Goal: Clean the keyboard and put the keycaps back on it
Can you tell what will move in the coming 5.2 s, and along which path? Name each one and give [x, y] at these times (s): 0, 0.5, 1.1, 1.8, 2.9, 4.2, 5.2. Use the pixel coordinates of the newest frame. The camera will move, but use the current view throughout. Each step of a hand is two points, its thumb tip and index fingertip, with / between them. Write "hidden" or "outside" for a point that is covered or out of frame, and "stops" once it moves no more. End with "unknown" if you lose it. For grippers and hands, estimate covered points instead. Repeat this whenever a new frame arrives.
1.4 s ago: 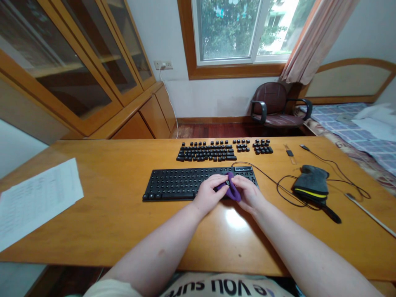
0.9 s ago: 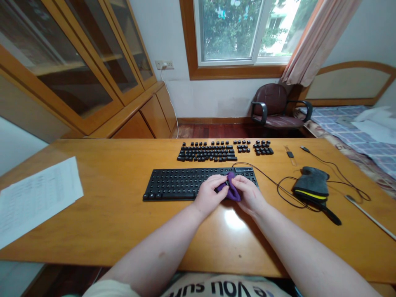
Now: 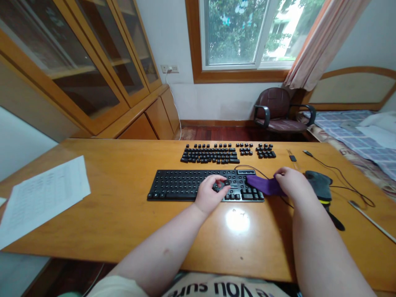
purple cleaning cloth: [266, 186] [279, 191] [279, 191] [279, 191] [279, 191] [279, 191] [264, 187]
small black keycap: [227, 182] [227, 185] [231, 184] [231, 186] [232, 191] stops
left hand: [227, 187]/[225, 181] [227, 189]/[224, 186] [228, 187]/[232, 182] [226, 186]/[228, 184] [231, 191]/[232, 189] [229, 189]/[231, 190] [164, 201]/[158, 179]
right hand: [277, 177]/[275, 178] [230, 190]/[229, 185] [235, 186]/[232, 185] [235, 189]/[234, 186] [234, 191]/[232, 190] [234, 190]/[235, 190] [269, 182]/[268, 178]

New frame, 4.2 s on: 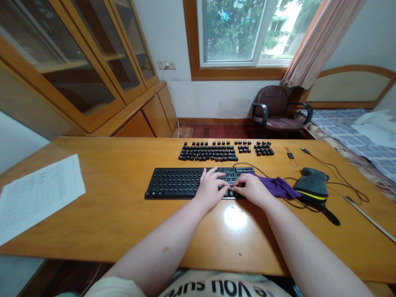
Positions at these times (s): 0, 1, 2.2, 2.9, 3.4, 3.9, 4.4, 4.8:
purple cleaning cloth: [277, 187] [262, 183] [309, 180] [282, 177] [282, 177] [282, 177] [254, 174] [238, 175]
black keyboard: [202, 183] [205, 183] [224, 181] stops
long black keycap: [233, 158] [233, 158] [233, 158] [233, 158] [233, 159] [227, 173] [226, 175] hidden
left hand: [227, 186]/[229, 187] [162, 199]/[155, 177] [174, 195]/[173, 180] [210, 182]/[213, 173] [207, 183]/[211, 178] [228, 176]/[227, 170] [227, 179]/[227, 173] [229, 180]/[231, 176]
right hand: [233, 187]/[234, 187] [267, 179]/[266, 175] [302, 158]/[306, 152] [236, 161]/[240, 157] [237, 162]/[240, 160] [230, 180]/[229, 176] [265, 176]/[260, 164] [229, 187]/[221, 176]

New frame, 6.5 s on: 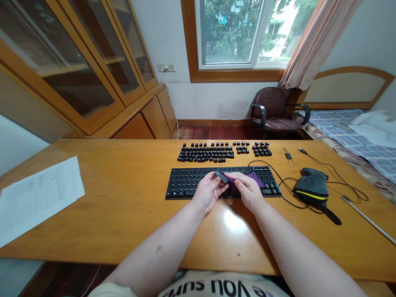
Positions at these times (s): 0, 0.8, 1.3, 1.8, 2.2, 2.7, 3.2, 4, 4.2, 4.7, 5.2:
purple cleaning cloth: [244, 180] [249, 180] [248, 180] [243, 177] [246, 177] [241, 179] [234, 182] stops
left hand: [222, 177]/[220, 173] [224, 180]/[223, 175] [225, 181]/[222, 176] [227, 182]/[221, 178] [226, 182]/[220, 178] [223, 180]/[217, 176] [225, 182]/[223, 177] [227, 184]/[225, 179] [226, 183]/[224, 179] [225, 181]/[224, 179] [223, 179]/[223, 179]
right hand: [235, 181]/[226, 176] [224, 190]/[221, 174] [225, 187]/[221, 173] [230, 181]/[231, 167] [231, 181]/[231, 169] [232, 180]/[227, 175] [229, 181]/[232, 173] [230, 185]/[234, 175] [231, 181]/[233, 174] [227, 183]/[233, 176] [227, 183]/[233, 177]

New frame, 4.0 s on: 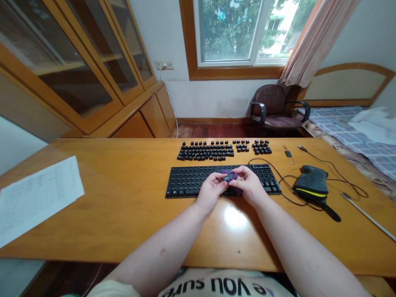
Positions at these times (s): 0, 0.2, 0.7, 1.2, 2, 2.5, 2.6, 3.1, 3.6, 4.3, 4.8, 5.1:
right hand: [230, 183]/[234, 173] [231, 179]/[233, 172] [227, 181]/[233, 174] [226, 181]/[233, 175] [230, 178]/[230, 175] [229, 180]/[229, 171] [228, 183]/[229, 169] [230, 177]/[230, 169] [227, 183]/[229, 180] [225, 187]/[227, 169] [226, 185]/[225, 169] [236, 175]/[234, 168]

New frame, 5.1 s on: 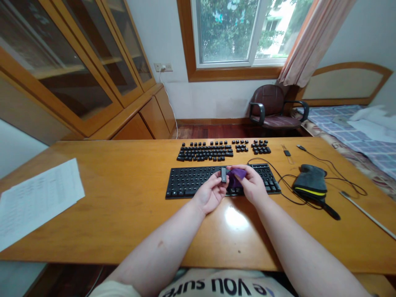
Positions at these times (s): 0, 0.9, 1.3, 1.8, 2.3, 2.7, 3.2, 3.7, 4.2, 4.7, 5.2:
purple cleaning cloth: [237, 176] [259, 183] [278, 185] [278, 185] [278, 185] [278, 185] [278, 185] [278, 185] [278, 185] [278, 185] [268, 184]
long black keycap: [223, 174] [226, 179] [232, 187] [233, 182] [232, 184] [232, 184] [232, 183] [233, 185] stops
left hand: [222, 179]/[221, 172] [223, 178]/[226, 174] [230, 182]/[233, 183] [226, 187]/[230, 178] [225, 188]/[231, 182] [226, 188]/[231, 184] [225, 187]/[230, 182] [227, 189]/[232, 186] [229, 191]/[233, 187] [229, 191]/[233, 189] [228, 190]/[231, 184]
right hand: [235, 175]/[233, 168] [260, 171]/[259, 166] [238, 187]/[231, 183] [239, 181]/[236, 181] [238, 183]/[235, 182] [237, 184]/[235, 183] [238, 182]/[235, 182] [238, 186]/[235, 184] [238, 183]/[237, 185] [239, 184]/[239, 186] [282, 168]/[280, 167]

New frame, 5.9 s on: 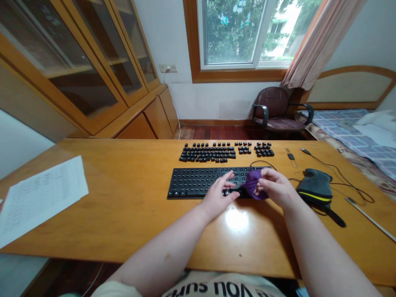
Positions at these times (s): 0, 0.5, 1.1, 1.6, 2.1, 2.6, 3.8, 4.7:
purple cleaning cloth: [254, 184] [239, 194] [225, 205] [229, 192] [236, 192] [232, 199] [243, 207] [244, 174]
left hand: [237, 194]/[233, 173] [232, 187]/[233, 189] [226, 182]/[227, 187] [226, 178]/[226, 181] [238, 191]/[234, 186] [238, 194]/[235, 181] [237, 193]/[237, 183] [223, 180]/[225, 177]
right hand: [259, 180]/[260, 178] [250, 175]/[252, 178] [239, 196]/[240, 193] [246, 182]/[245, 174] [259, 173]/[262, 173] [244, 186]/[237, 181] [238, 199]/[238, 193] [238, 162]/[240, 165]

